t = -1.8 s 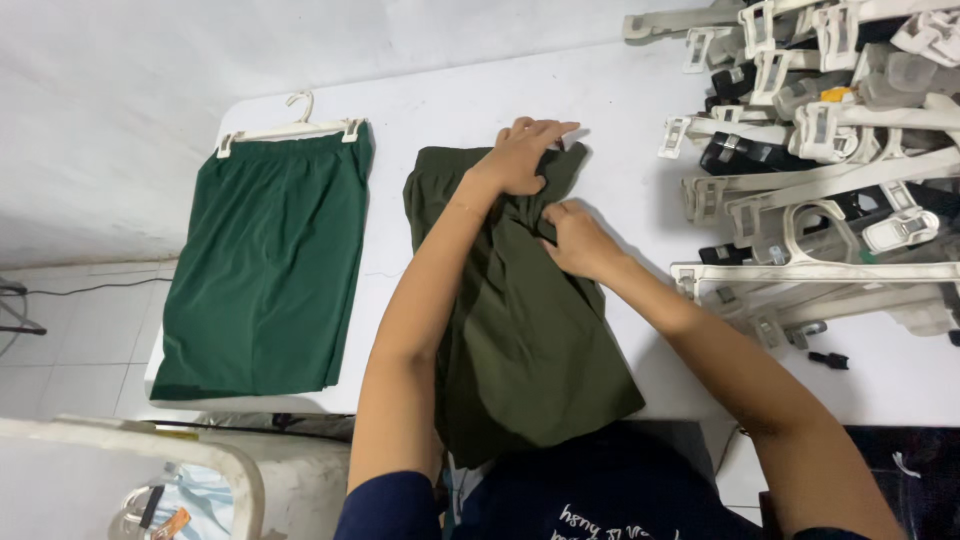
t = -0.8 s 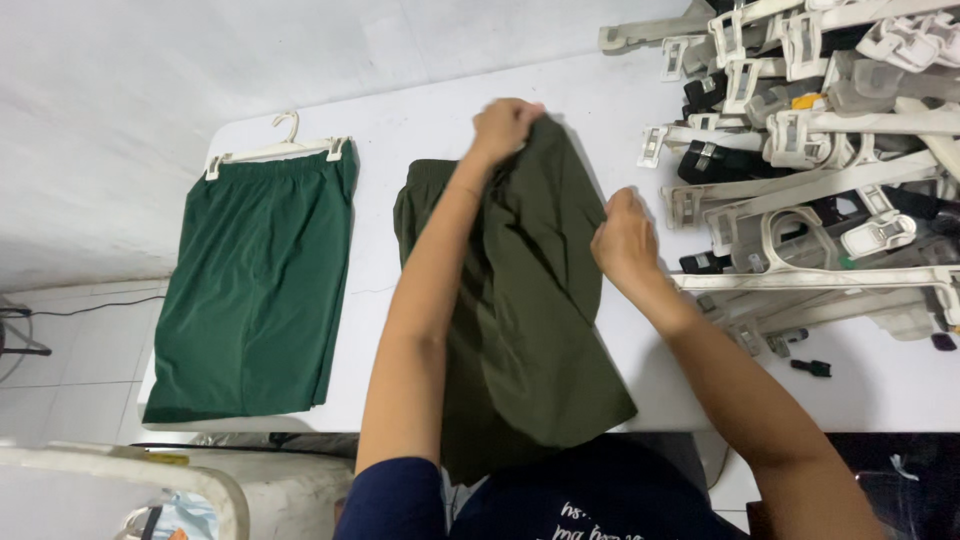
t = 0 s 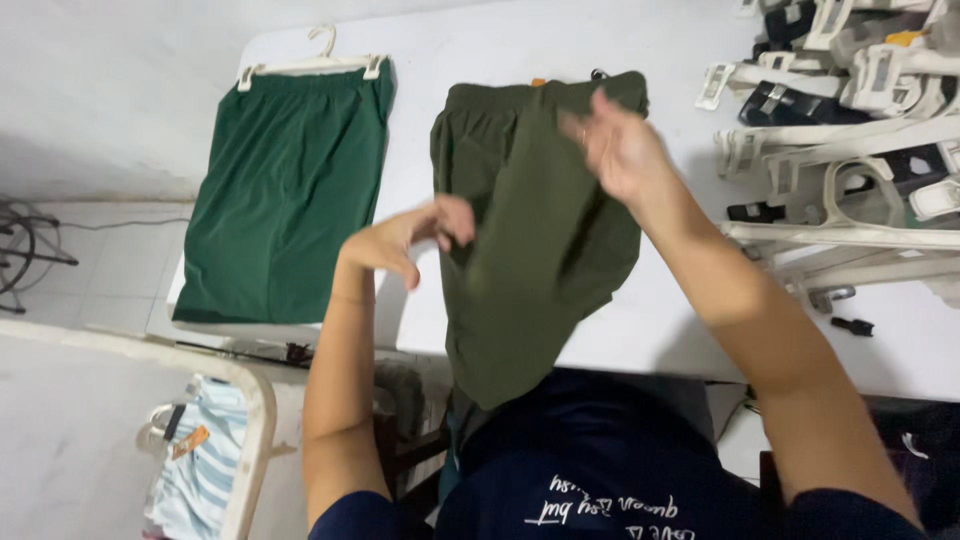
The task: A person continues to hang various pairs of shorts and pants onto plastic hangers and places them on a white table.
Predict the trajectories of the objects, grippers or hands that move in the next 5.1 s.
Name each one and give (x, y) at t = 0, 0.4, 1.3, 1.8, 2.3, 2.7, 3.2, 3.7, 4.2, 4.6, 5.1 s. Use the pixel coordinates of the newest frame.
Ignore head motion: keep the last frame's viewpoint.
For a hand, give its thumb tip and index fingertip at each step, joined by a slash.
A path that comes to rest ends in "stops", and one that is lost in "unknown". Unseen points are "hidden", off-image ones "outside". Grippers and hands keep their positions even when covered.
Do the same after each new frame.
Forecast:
olive green shorts: (537, 233) (532, 224) (535, 243) (540, 244) (552, 249) (554, 250) (550, 241) (547, 240) (543, 242) (544, 233) (544, 185)
left hand: (414, 290)/(471, 218) (520, 250)/(510, 237) (503, 361)/(527, 339) (590, 180)/(585, 177) (643, 123)/(636, 116) (638, 97)/(626, 99) (471, 257)/(439, 264) (456, 303)/(440, 304) (474, 323)/(465, 294) (461, 350)/(464, 340) (448, 226)/(444, 234)
right hand: (592, 89)/(572, 106) (589, 213)/(597, 210) (646, 336)/(639, 347) (633, 154)/(634, 159) (613, 267)/(612, 263) (637, 384)/(615, 371) (604, 277)/(608, 252) (626, 326)/(603, 240) (621, 392)/(568, 351) (625, 352)/(606, 346) (624, 191)/(641, 180)

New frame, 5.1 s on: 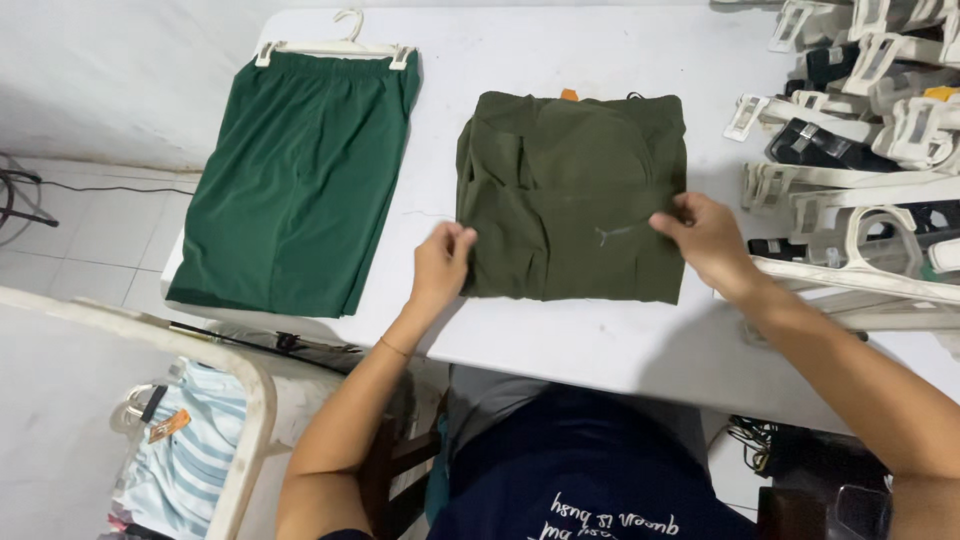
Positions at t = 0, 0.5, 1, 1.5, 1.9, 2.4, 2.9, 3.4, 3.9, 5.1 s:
olive green shorts: (571, 199) (581, 169) (561, 254) (564, 255) (559, 264) (563, 268) (554, 266) (559, 259) (570, 248) (572, 248)
left hand: (469, 231)/(463, 239) (398, 177)/(403, 181) (476, 198)/(460, 195) (485, 117)/(469, 122) (353, 325)/(420, 288) (484, 205)/(442, 205) (622, 246)/(602, 252) (650, 325)/(630, 322) (636, 392)/(618, 338) (469, 248)/(449, 238)
right hand: (652, 214)/(669, 204) (776, 126)/(763, 145) (654, 196)/(658, 181) (628, 126)/(641, 113) (724, 316)/(669, 311) (649, 224)/(664, 228) (648, 146)/(676, 162) (641, 153)/(671, 151) (688, 89)/(693, 99) (641, 304)/(660, 263)

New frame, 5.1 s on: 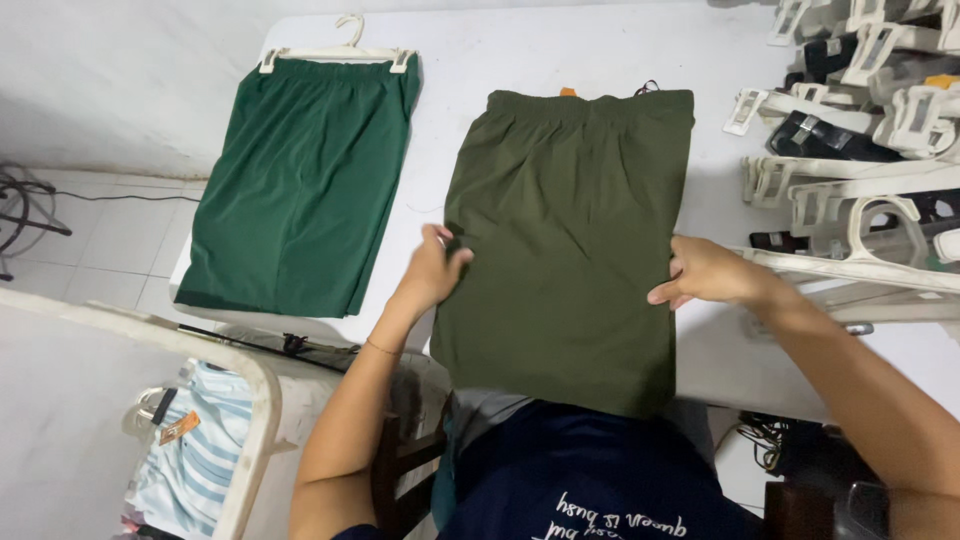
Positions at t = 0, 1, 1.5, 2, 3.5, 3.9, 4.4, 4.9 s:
olive green shorts: (567, 247) (559, 252) (563, 237) (564, 251) (561, 254) (558, 301) (563, 302) (593, 302)
white plastic clip hanger: (878, 274) (878, 274) (878, 274) (878, 274) (878, 274) (878, 274) (878, 274) (909, 279)
left hand: (466, 250)/(446, 240) (636, 395)/(654, 345) (680, 351)/(677, 357) (569, 274)/(549, 225) (477, 143)/(474, 122) (480, 258)/(482, 230) (467, 256)/(475, 247) (685, 274)/(688, 267)
right hand: (637, 302)/(657, 261) (591, 205)/(592, 165) (595, 157)/(608, 133) (568, 191)/(593, 149) (656, 141)/(665, 90) (651, 280)/(642, 233) (663, 270)/(655, 264) (870, 255)/(864, 232)

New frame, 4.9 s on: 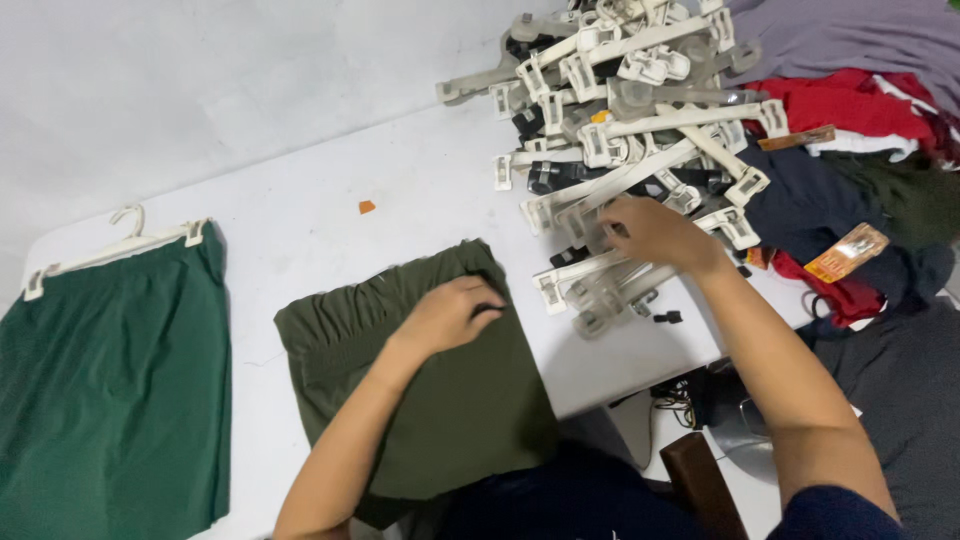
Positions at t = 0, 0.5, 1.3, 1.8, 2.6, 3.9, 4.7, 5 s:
olive green shorts: (423, 375) (435, 363) (435, 363) (435, 363) (435, 363) (394, 404) stops
white plastic clip hanger: (645, 246) (642, 253) (639, 237) (638, 242) (594, 248) (409, 293) (418, 300) (410, 292)
left hand: (500, 312)/(500, 305) (570, 291)/(564, 273) (564, 281)/(550, 278) (564, 280)/(561, 287) (489, 261)/(492, 245) (299, 401)/(305, 365) (285, 359)/(280, 352) (278, 353)/(281, 349)
right hand: (610, 242)/(601, 228) (631, 283)/(608, 271) (610, 280)/(591, 282) (626, 271)/(614, 258) (655, 260)/(662, 236) (293, 359)/(287, 348) (276, 351)/(293, 346) (276, 350)/(287, 346)

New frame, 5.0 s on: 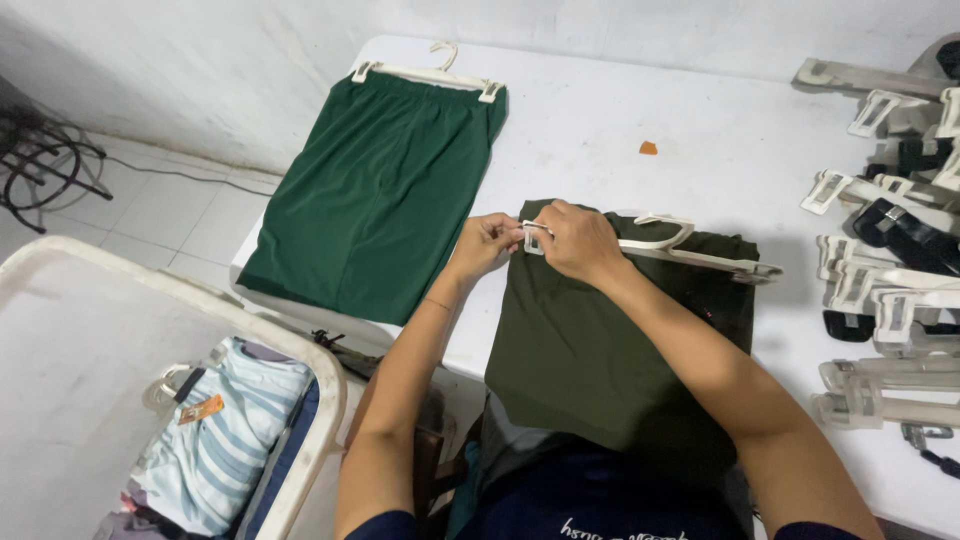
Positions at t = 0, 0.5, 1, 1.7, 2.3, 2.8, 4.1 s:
olive green shorts: (618, 333) (616, 334) (651, 346) (655, 335) (635, 336) stops
white plastic clip hanger: (655, 251) (645, 230) (659, 233) (654, 211) (658, 207) (662, 208) (661, 223)
left hand: (521, 232)/(525, 230) (530, 229)/(527, 215) (766, 257)/(775, 202) (768, 207)/(765, 193) (768, 196)/(772, 190) (771, 199)/(776, 192) (787, 238)/(788, 202)
right hand: (536, 229)/(544, 231) (654, 223)/(649, 216) (750, 251)/(770, 232) (747, 286)/(737, 270) (741, 268)/(748, 268) (746, 265)/(762, 283) (757, 249)/(774, 251)

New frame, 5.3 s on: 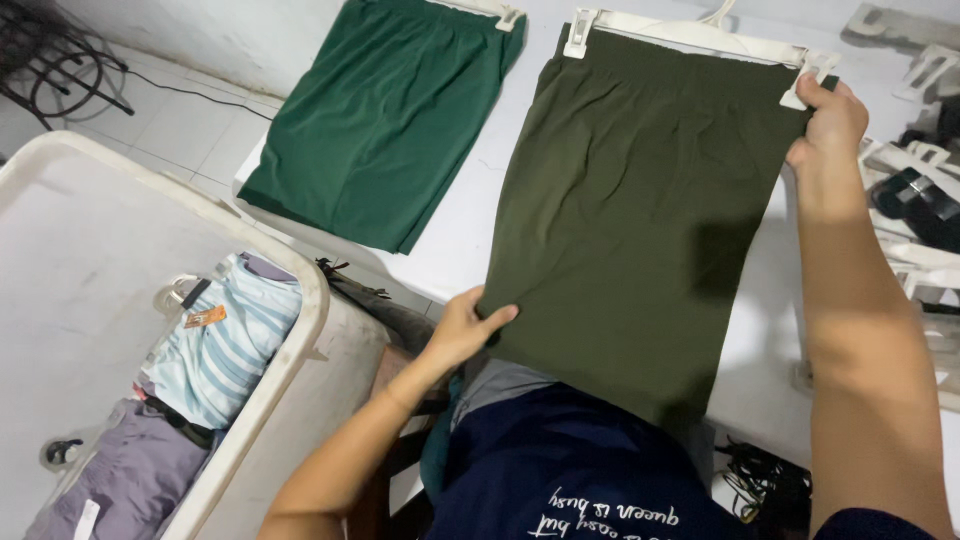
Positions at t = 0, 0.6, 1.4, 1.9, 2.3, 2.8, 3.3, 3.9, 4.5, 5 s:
olive green shorts: (638, 218) (520, 145) (387, 101) (388, 112) (388, 112) (388, 112) (388, 112) hidden hidden hidden
white plastic clip hanger: (702, 36) outside outside outside outside outside outside hidden hidden hidden
left hand: (514, 308)/(511, 291) (360, 264)/(349, 263) (224, 182)/(226, 170) (292, 154)/(244, 159) (348, 156)/(319, 159) (497, 197)/(459, 161) (677, 320)/(684, 264) (948, 534)/outside outside outside
right hand: (799, 77)/(808, 84) (663, 13)/(667, 22) outside/(518, 7) (366, 138)/(362, 108) (376, 175)/(368, 149) (497, 195)/(491, 169) (685, 319)/(660, 290) outside outside outside

